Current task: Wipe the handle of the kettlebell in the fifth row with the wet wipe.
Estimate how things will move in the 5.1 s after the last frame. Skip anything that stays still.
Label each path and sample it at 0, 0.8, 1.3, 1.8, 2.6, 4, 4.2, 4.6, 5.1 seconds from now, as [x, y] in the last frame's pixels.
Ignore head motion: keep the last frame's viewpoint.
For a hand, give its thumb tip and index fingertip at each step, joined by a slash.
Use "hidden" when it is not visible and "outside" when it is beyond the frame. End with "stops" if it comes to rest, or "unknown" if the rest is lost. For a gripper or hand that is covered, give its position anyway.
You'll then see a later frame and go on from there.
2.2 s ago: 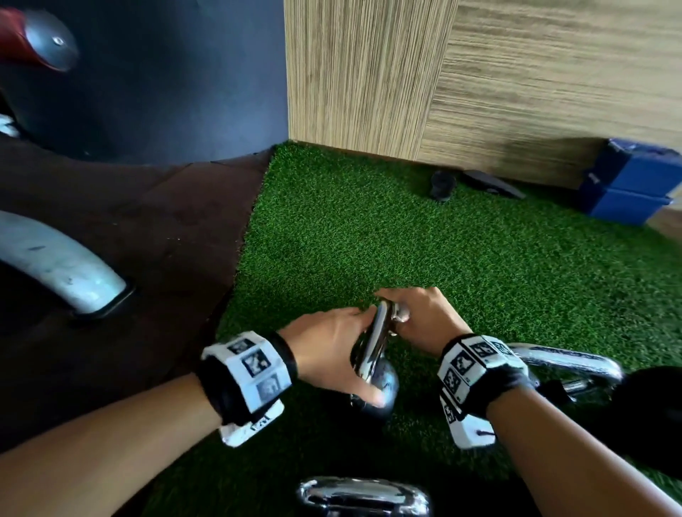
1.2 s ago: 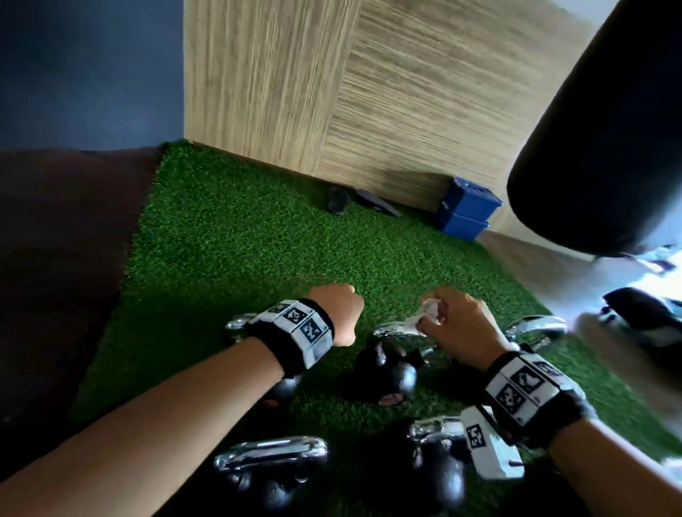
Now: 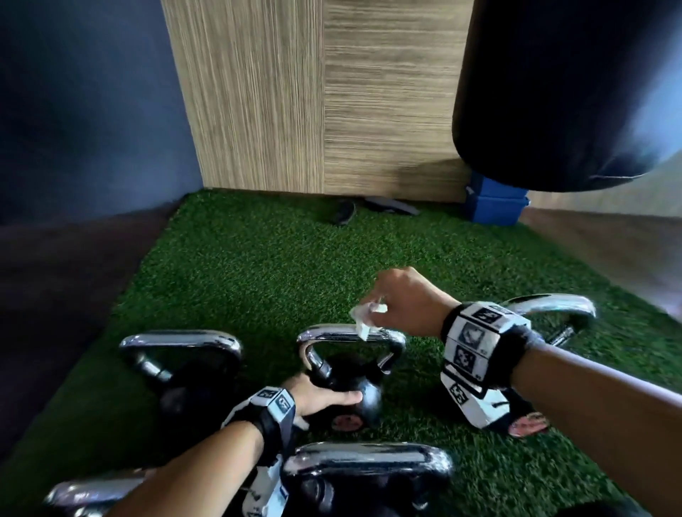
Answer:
white wet wipe: [364, 317] [374, 334] [403, 347] [400, 364] [371, 289] [304, 335] [297, 337] [294, 356] [306, 368]
left hand: [365, 396]/[320, 377] [358, 394]/[327, 389] [361, 392]/[315, 378] [364, 394]/[324, 386] [340, 279]/[338, 278] [302, 329]/[306, 320] [293, 331]/[295, 322] [283, 357]/[283, 349] [317, 364]/[301, 378]
right hand: [362, 309]/[360, 309] [382, 317]/[374, 313] [408, 327]/[405, 331] [405, 368]/[405, 360] [375, 292]/[375, 282] [369, 379]/[385, 361] [368, 381]/[382, 362] [367, 381]/[381, 362] [391, 391]/[389, 371]

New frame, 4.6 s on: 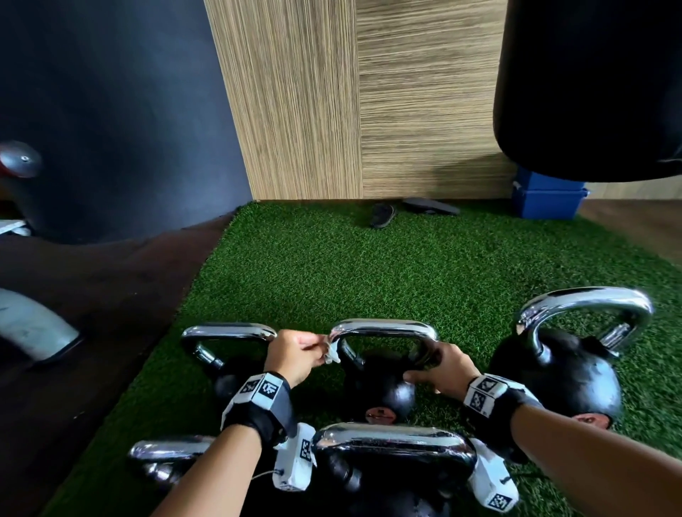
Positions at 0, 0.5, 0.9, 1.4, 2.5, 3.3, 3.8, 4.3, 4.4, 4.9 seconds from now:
white wet wipe: [331, 351] [342, 362] hidden hidden [370, 340] [364, 396] [372, 289] [394, 291] [410, 305] [397, 336]
left hand: [321, 351]/[322, 344] [352, 358]/[338, 371] [369, 328]/[360, 345] [374, 322]/[373, 337] [362, 344]/[366, 338] [367, 395]/[366, 383] [367, 291]/[367, 278] [349, 313]/[376, 293] [337, 345]/[369, 315] [403, 421]/[393, 354]
right hand: [402, 377]/[417, 359] [426, 387]/[425, 368] [421, 386]/[402, 387] [390, 376]/[396, 372] [391, 377]/[398, 371] [392, 373]/[402, 369] [383, 296]/[375, 286] [400, 298]/[398, 298] [412, 306]/[412, 309] [395, 336]/[400, 345]

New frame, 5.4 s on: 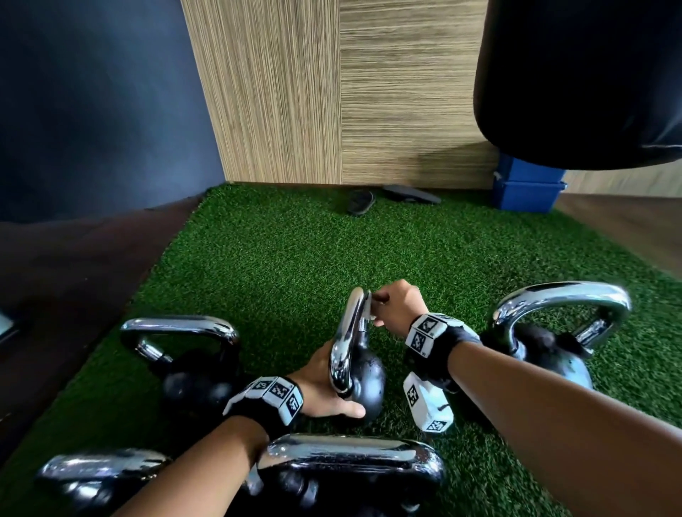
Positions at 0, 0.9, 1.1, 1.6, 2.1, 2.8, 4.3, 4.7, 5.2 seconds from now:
white wet wipe: [369, 307] [328, 308] [326, 332] [335, 361] [345, 365] [350, 347] hidden hidden [385, 337]
small black kettlebell with chrome handle: [355, 365] [346, 358] [345, 359] [341, 360] [351, 369] [353, 371] [354, 366] [352, 367] [349, 369]
left hand: [368, 413]/[357, 354] [357, 384]/[357, 356] [357, 382]/[358, 354] [354, 388]/[361, 363] [351, 407]/[348, 390] [355, 409]/[343, 365] [359, 415]/[356, 355] [353, 384]/[339, 305] [308, 350]/[349, 306]
right hand: [373, 304]/[369, 312] [338, 309]/[329, 313] [329, 324]/[330, 319] [344, 354]/[339, 351] [355, 363]/[335, 369] [343, 352]/[331, 345] [360, 318]/[363, 328] [371, 318]/[373, 296] [391, 315]/[390, 312]

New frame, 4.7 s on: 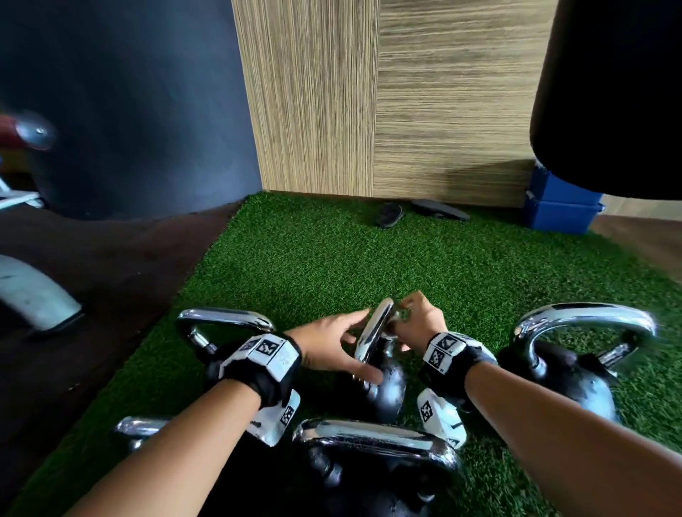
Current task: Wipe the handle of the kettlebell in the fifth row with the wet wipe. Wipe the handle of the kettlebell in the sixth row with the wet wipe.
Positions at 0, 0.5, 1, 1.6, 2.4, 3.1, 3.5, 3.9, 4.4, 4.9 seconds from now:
white wet wipe: hidden [410, 343] [415, 350] [404, 390] [371, 453] [446, 460] [464, 471] [456, 482] [477, 439] [378, 409]
small black kettlebell with chrome handle: [378, 369] [375, 369] [375, 375] [378, 383] stops
medium black kettlebell with chrome handle: [373, 481] [373, 481] [373, 481] [373, 481] [367, 486] [372, 491] [372, 497] [370, 504] [373, 513] [373, 513]
left hand: [381, 381]/[369, 311] [340, 349]/[378, 312] [328, 342]/[369, 299] [298, 501]/[305, 455] outside/[353, 444] outside/[352, 441] outside/[353, 440] outside/[351, 440] [300, 504]/[322, 465] [361, 415]/[376, 363]
right hand: [397, 325]/[401, 305] [417, 322]/[416, 320] [424, 338]/[422, 334] [402, 396]/[397, 389] [372, 429]/[354, 414] [460, 438]/[436, 431] [460, 446]/[451, 440] [461, 461]/[443, 445] [485, 434]/[469, 419] [395, 412]/[421, 379]

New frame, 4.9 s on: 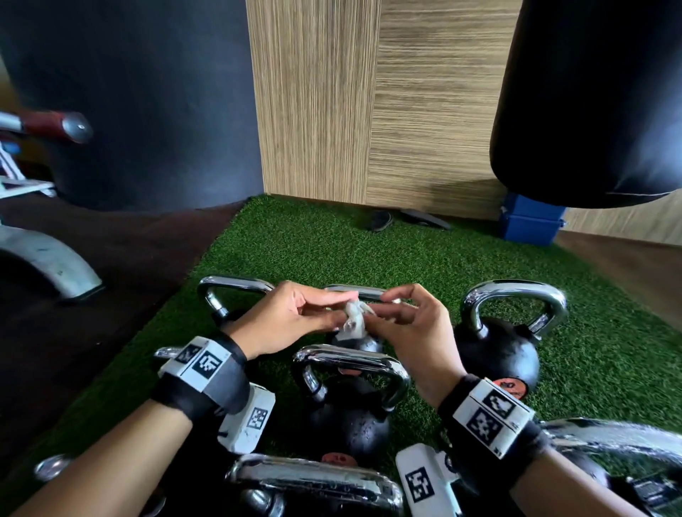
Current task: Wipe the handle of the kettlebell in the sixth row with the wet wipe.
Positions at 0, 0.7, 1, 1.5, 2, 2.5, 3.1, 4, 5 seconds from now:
white wet wipe: [354, 319] [351, 352] [329, 350] [301, 352] [297, 395] [311, 379] [326, 363] [349, 338] [329, 422]
medium black kettlebell with chrome handle: [348, 408] [351, 408] [351, 409] [348, 407] [350, 406] [354, 399] [357, 396] [353, 398] [354, 401]
left hand: [342, 318]/[354, 293] [354, 347]/[363, 332] [329, 341]/[340, 329] [296, 350]/[311, 338] [296, 398]/[298, 398] [322, 379]/[314, 379] [341, 351]/[344, 359] [347, 338]/[352, 326] [327, 422]/[332, 405]
right hand: [365, 320]/[383, 302] [372, 424]/[378, 398] [365, 413]/[375, 394] [367, 412]/[377, 396] [368, 413]/[378, 397] [396, 446]/[397, 439] [351, 405]/[363, 372] [346, 406]/[367, 369] [347, 408]/[363, 374]

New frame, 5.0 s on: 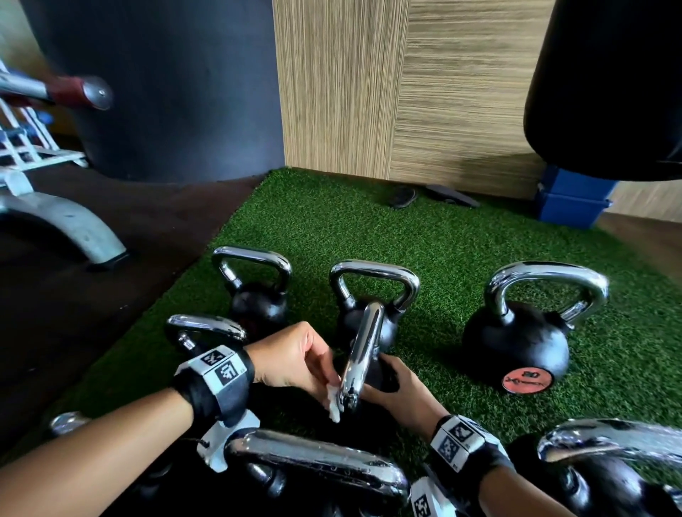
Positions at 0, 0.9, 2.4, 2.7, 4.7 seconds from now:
white wet wipe: [335, 402] [354, 284] [383, 313] [376, 313] [363, 376]
left hand: [333, 401]/[339, 385] [350, 293]/[353, 271] [346, 435]/[375, 385] [337, 427]/[366, 378] [333, 411]/[358, 376]
right hand: [355, 390]/[375, 354] [358, 303]/[360, 282] [393, 323]/[382, 303] [383, 328]/[371, 313] [350, 387]/[345, 383]

